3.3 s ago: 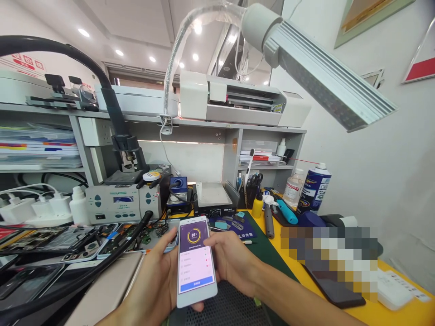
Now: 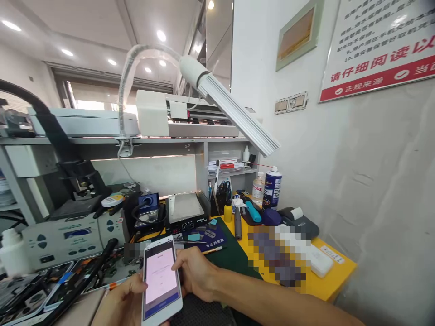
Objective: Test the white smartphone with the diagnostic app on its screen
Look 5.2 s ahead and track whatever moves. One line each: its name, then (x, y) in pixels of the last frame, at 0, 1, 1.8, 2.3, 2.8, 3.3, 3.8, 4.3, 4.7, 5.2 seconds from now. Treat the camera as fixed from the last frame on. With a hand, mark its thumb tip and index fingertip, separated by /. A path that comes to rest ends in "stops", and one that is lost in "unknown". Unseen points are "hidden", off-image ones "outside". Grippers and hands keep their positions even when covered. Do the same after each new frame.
white smartphone: (161, 280) (162, 285) (161, 288) (159, 287) (160, 286) (160, 286) (160, 286) stops
left hand: (159, 283)/(164, 274) (155, 282)/(167, 261) (155, 279)/(168, 264) (154, 278)/(170, 257) (153, 277)/(170, 258) (154, 272)/(170, 258) (154, 272)/(168, 259) (154, 272)/(170, 258) (155, 273)/(171, 261) (157, 274)/(173, 260)
right hand: (176, 270)/(160, 266) (169, 264)/(158, 271) (169, 264)/(159, 273) (170, 278)/(158, 269) (166, 286)/(153, 272) (167, 284)/(154, 271) (167, 280)/(157, 270) (169, 275)/(159, 269) (170, 276)/(155, 270) (168, 250)/(157, 273)

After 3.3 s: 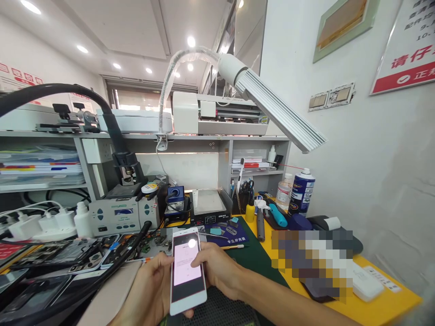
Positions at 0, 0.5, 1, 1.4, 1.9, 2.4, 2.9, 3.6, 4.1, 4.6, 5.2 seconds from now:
left hand: (183, 255)/(196, 246) (183, 254)/(194, 247) (184, 255)/(195, 246) (184, 256)/(197, 249) (186, 257)/(198, 248) (185, 255)/(196, 245) (185, 254)/(198, 249) (178, 253)/(203, 252) (181, 258)/(201, 255) (188, 256)/(201, 256) (182, 258)/(195, 257)
right hand: (194, 268)/(182, 254) (195, 265)/(185, 254) (196, 261)/(186, 254) (197, 261)/(183, 254) (195, 238)/(184, 257) (197, 238)/(185, 257) (195, 238)/(185, 258) (197, 231)/(181, 252) (198, 241)/(179, 257) (199, 247)/(190, 254) (193, 256)/(185, 254)

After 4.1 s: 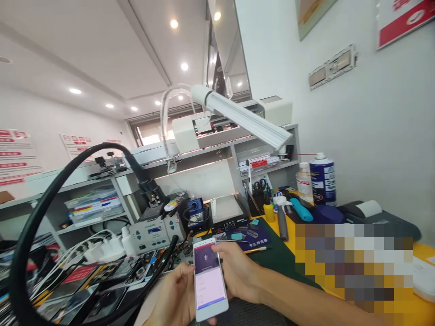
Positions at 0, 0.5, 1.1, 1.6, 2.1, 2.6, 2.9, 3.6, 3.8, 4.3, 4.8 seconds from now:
white smartphone: (209, 277) (212, 268) (208, 274) stops
right hand: (214, 248)/(199, 263) (216, 253)/(210, 261) (211, 262)/(205, 260) (211, 274)/(203, 261) (213, 276)/(202, 262) (209, 262)/(205, 261) (207, 254)/(205, 260) (209, 276)/(201, 262) (209, 275)/(201, 261) (212, 276)/(201, 260) (207, 254)/(207, 260)

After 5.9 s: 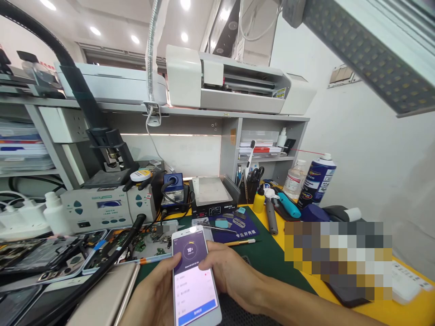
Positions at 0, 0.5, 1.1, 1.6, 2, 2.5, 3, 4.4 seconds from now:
right hand: (201, 269)/(186, 259) (199, 289)/(185, 261) (197, 262)/(189, 261) (197, 264)/(188, 259) (199, 267)/(185, 258) (201, 269)/(185, 259) (206, 274)/(185, 257) (205, 274)/(187, 258)

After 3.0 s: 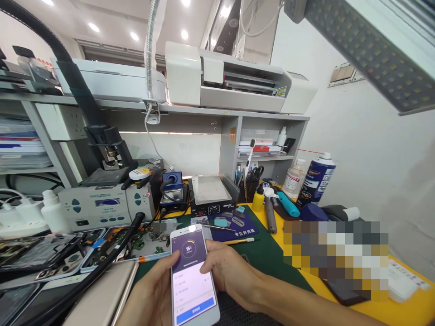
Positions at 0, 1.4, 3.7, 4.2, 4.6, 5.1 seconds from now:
right hand: (204, 273)/(184, 256) (204, 273)/(185, 257) (200, 250)/(189, 256) (200, 246)/(186, 257) (200, 252)/(182, 256) (197, 299)/(180, 258)

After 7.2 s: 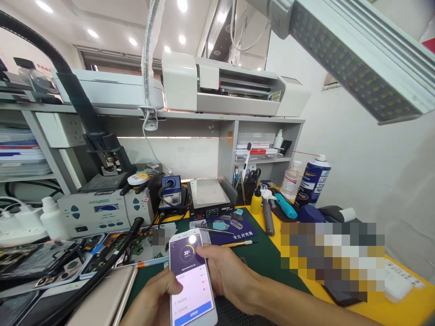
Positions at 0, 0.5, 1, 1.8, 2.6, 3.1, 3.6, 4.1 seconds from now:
right hand: (196, 247)/(179, 273) (198, 248)/(179, 273) (197, 247)/(178, 271) (197, 250)/(181, 264) (196, 253)/(183, 261) (196, 246)/(178, 269) stops

